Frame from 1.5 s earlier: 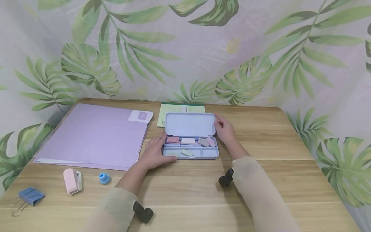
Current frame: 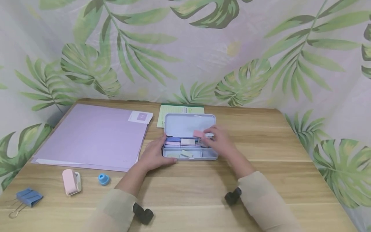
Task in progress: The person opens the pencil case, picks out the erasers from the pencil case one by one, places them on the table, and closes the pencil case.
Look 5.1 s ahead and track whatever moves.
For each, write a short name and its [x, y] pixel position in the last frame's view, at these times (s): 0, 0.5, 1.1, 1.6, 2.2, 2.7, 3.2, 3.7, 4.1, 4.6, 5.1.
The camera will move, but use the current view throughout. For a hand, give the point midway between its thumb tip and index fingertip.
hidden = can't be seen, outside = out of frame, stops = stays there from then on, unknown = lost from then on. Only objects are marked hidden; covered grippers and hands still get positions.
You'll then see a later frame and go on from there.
dark pink eraser: [199, 134] [234, 141] stops
white eraser: [188, 142] [188, 142] [188, 142] [189, 140] [254, 141] [250, 145] stops
light pink eraser: [211, 142] [211, 142] [211, 142] [211, 142] [211, 142] [211, 142] [211, 142] [210, 141] [232, 138] [267, 146] [267, 148]
right hand: [196, 136] [230, 141] [191, 139] [186, 140] [249, 142] [245, 145] [211, 138] [202, 141] [223, 138] [255, 145] [252, 144]

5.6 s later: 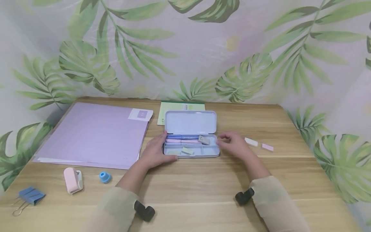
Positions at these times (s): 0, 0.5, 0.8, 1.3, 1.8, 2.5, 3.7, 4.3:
grey eraser: [204, 140] [203, 139] [211, 137] [234, 146] stops
light green eraser: [188, 151] [188, 151] [188, 151] [188, 151] [188, 151] [186, 151] [248, 150] hidden
right hand: [210, 139] [196, 140] [203, 137] [225, 146] [210, 144] [182, 153] [241, 150] [215, 146]

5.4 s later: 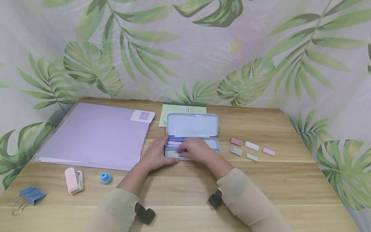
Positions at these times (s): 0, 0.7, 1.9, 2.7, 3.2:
pale mint eraser: [173, 155] [173, 152] [268, 161] stops
right hand: [172, 153] [172, 152] [263, 163] [214, 119] [213, 118]

